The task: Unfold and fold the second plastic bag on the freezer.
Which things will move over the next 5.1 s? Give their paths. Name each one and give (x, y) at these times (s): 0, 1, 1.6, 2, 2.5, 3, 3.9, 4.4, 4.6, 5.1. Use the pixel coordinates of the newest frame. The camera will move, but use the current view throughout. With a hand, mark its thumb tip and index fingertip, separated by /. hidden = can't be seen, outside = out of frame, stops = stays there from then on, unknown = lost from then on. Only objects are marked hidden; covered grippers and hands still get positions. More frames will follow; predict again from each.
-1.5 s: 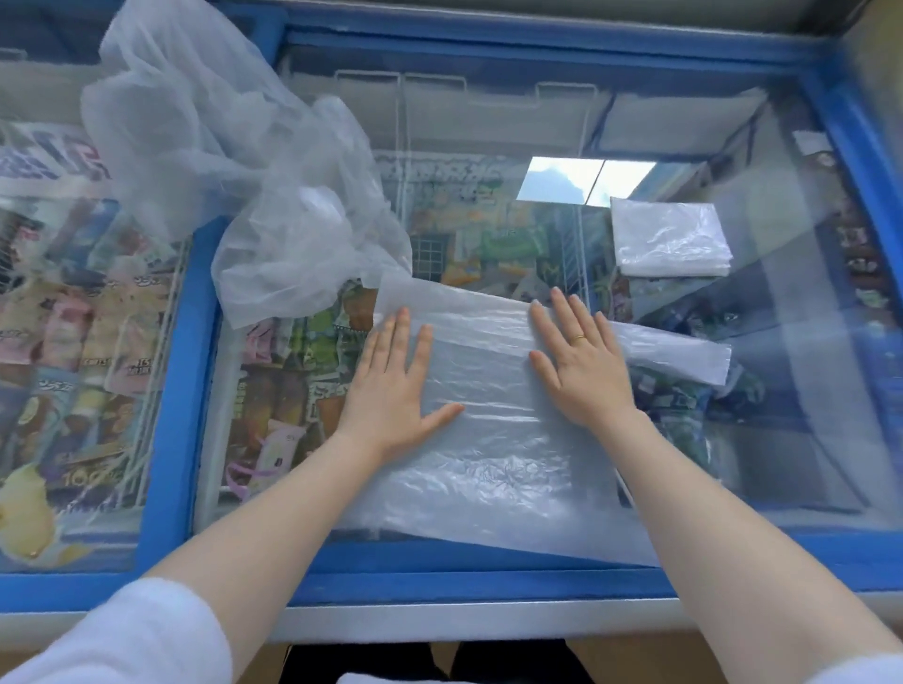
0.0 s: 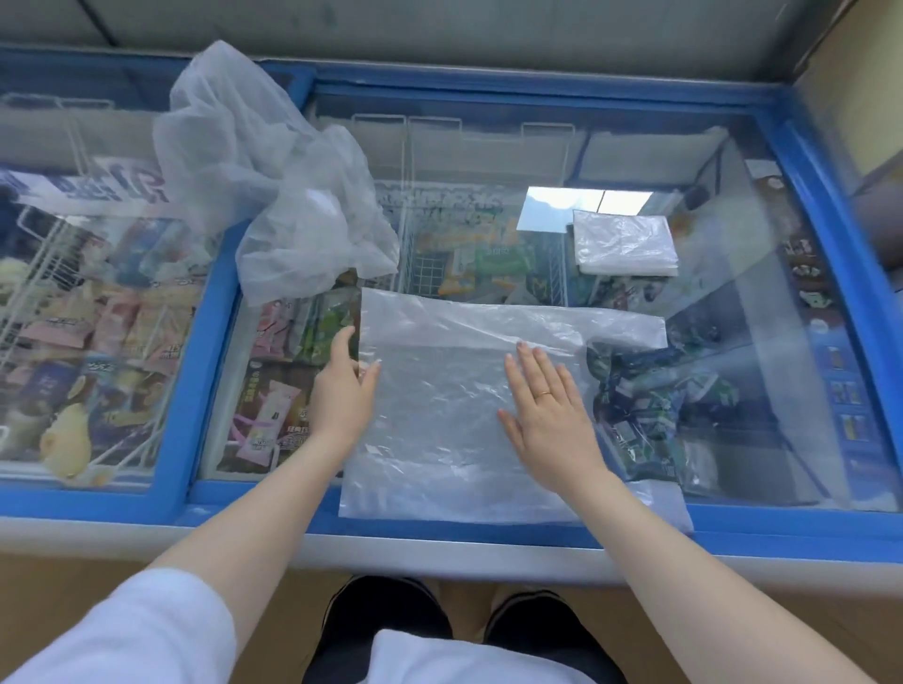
translucent white plastic bag: (480, 409) (496, 371) (500, 371) (455, 355) (454, 343) (465, 348) (488, 347) (487, 352) stops
left hand: (375, 357)/(353, 324) (450, 492)/(457, 412) (423, 387)/(429, 395) (367, 343)/(364, 357) (369, 325)/(363, 333) (451, 337)/(428, 298) (448, 370)/(429, 295) (449, 374)/(412, 291) (476, 352)/(424, 279) (515, 384)/(488, 307)
right hand: (502, 403)/(514, 363) (598, 475)/(562, 434) (558, 395)/(556, 375) (487, 315)/(502, 326) (497, 307)/(506, 321) (484, 300)/(496, 310) (421, 344)/(427, 316) (553, 348)/(582, 305) (569, 352)/(619, 316) (527, 355)/(537, 310)

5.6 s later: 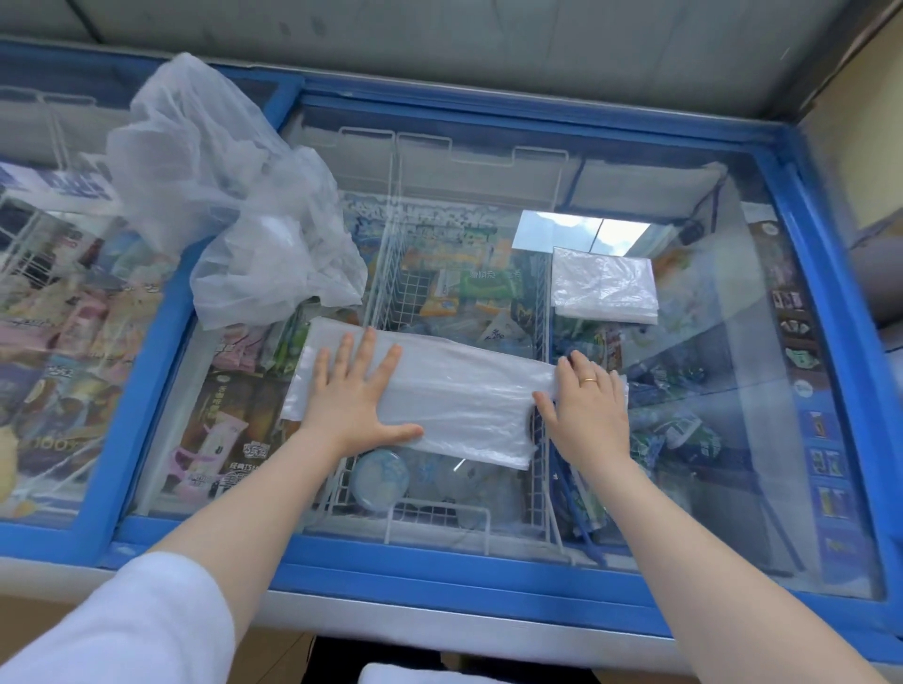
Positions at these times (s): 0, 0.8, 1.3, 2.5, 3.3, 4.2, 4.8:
translucent white plastic bag: (444, 395) (453, 399) (448, 416) (413, 397) (412, 396) (422, 382) (416, 391)
left hand: (422, 426)/(400, 337) (515, 475)/(524, 396) (470, 412)/(452, 356) (390, 367)/(385, 340) (381, 372)/(394, 324) (426, 409)/(445, 363) (422, 415)/(444, 350)
right hand: (539, 386)/(565, 355) (548, 447)/(554, 423) (557, 436)/(537, 451) (436, 336)/(446, 364) (439, 346)/(446, 363) (393, 423)/(477, 387) (456, 391)/(493, 358)

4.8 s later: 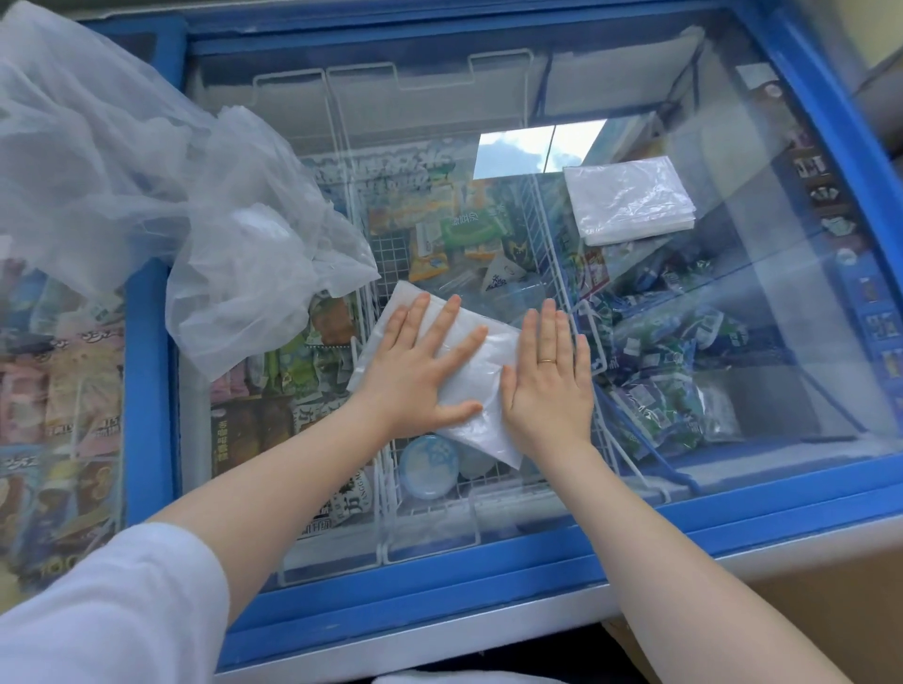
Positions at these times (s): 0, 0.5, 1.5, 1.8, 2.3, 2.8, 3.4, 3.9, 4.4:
translucent white plastic bag: (463, 374) (462, 371) (449, 375) (450, 380) (449, 385) (479, 397) (470, 389) (473, 380) (458, 381)
left hand: (481, 399)/(482, 321) (464, 381)/(452, 300) (502, 430)/(489, 351) (501, 446)/(472, 366) (516, 494)/(470, 382) (484, 442)/(498, 425) (423, 407)/(423, 443) (452, 415)/(421, 375) (461, 415)/(412, 373)
right hand: (507, 362)/(533, 313) (476, 388)/(492, 340) (524, 347)/(534, 316) (515, 355)/(511, 325) (518, 369)/(501, 320) (578, 404)/(529, 393) (510, 344)/(537, 369) (502, 328)/(529, 336) (446, 387)/(443, 344)

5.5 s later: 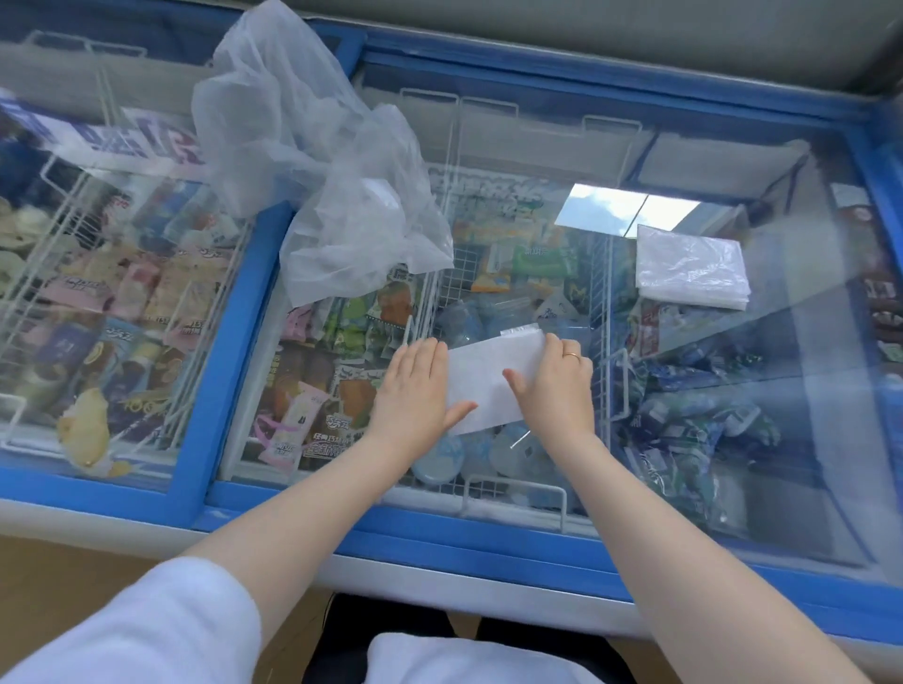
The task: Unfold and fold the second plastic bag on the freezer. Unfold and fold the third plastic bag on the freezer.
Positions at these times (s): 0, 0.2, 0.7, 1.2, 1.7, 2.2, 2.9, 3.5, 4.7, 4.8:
translucent white plastic bag: (485, 381) (487, 381) (563, 316) (683, 256) (695, 263) stops
translucent white plastic bag: (364, 214) (364, 214) (364, 214) (364, 214) (364, 214) (364, 214) (355, 247) (488, 295) (461, 373) (456, 364)
left hand: (477, 396)/(439, 331) (480, 410)/(442, 332) (524, 327)/(504, 306) (636, 249)/(628, 250) (654, 257)/(631, 245) (474, 276)/(465, 238) (363, 285)/(338, 210) (440, 290)/(425, 293) (372, 239)/(402, 261) (346, 244)/(378, 258)
right hand: (508, 368)/(552, 331) (511, 376)/(554, 359) (608, 316)/(593, 309) (738, 249)/(740, 247) (737, 272)/(753, 261) (511, 248)/(522, 230) (405, 212)/(392, 220) (584, 249)/(567, 238) (577, 360)/(531, 296) (584, 384)/(538, 292)

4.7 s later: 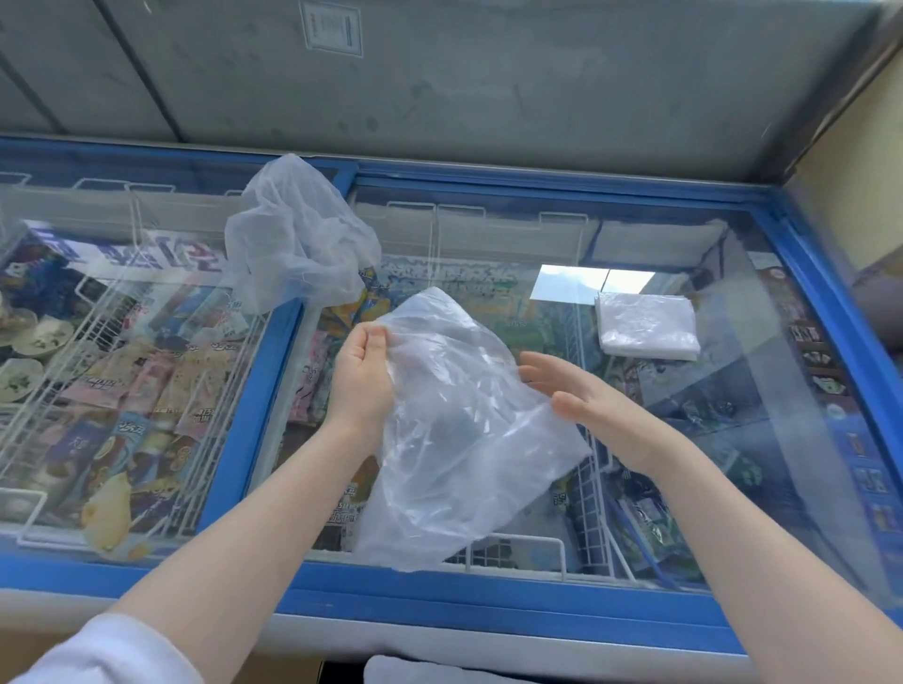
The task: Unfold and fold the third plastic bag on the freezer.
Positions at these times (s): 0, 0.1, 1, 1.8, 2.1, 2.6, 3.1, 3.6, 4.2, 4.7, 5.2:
translucent white plastic bag: (454, 430) (449, 422) (456, 431) (437, 466) (456, 454) (459, 435) (449, 465) (467, 432) (453, 434) (435, 430) (476, 408)
left hand: (374, 323)/(399, 338) (353, 329)/(379, 338) (398, 341)/(407, 351) (372, 359)/(386, 370) (331, 361)/(354, 368) (331, 373)/(347, 372) (333, 408)/(338, 407) (350, 353)/(358, 355) (392, 313)/(389, 351) (335, 326)/(351, 332) (357, 337)/(373, 344)
right hand: (540, 401)/(505, 358) (548, 420)/(510, 354) (515, 435)/(494, 405) (475, 381)/(471, 385) (594, 370)/(571, 404) (642, 357)/(619, 340) (619, 408)/(619, 410) (639, 369)/(648, 365) (453, 379)/(461, 365) (532, 447)/(558, 458) (674, 312)/(666, 318)

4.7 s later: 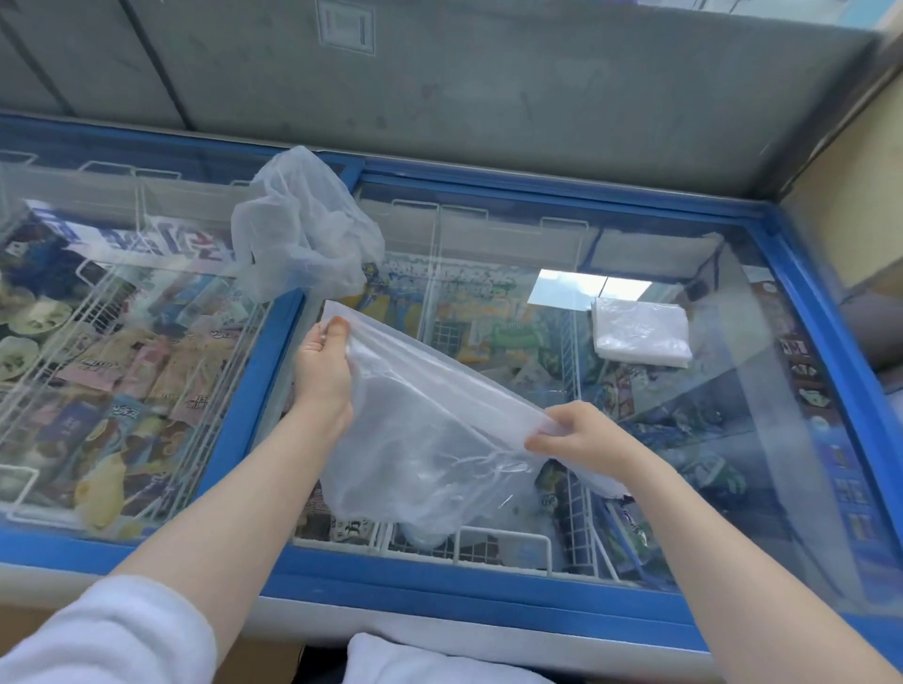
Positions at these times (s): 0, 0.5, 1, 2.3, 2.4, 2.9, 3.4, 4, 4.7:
translucent white plastic bag: (430, 423) (472, 403) (446, 376) (460, 414) (461, 417) (455, 416) (456, 418) (441, 412) (422, 416)
left hand: (337, 317)/(353, 323) (357, 329)/(372, 336) (400, 387)/(412, 398) (462, 477)/(431, 406) (464, 485)/(432, 410) (434, 462)/(415, 406) (373, 456)/(340, 442) (369, 417)/(354, 416) (320, 436)/(298, 421)
right hand: (524, 443)/(550, 455) (667, 318)/(660, 323) (471, 427)/(476, 381) (637, 489)/(625, 474) (651, 486)/(632, 483) (484, 475)/(473, 429) (406, 395)/(404, 378) (397, 303)/(410, 309) (454, 385)/(464, 349)

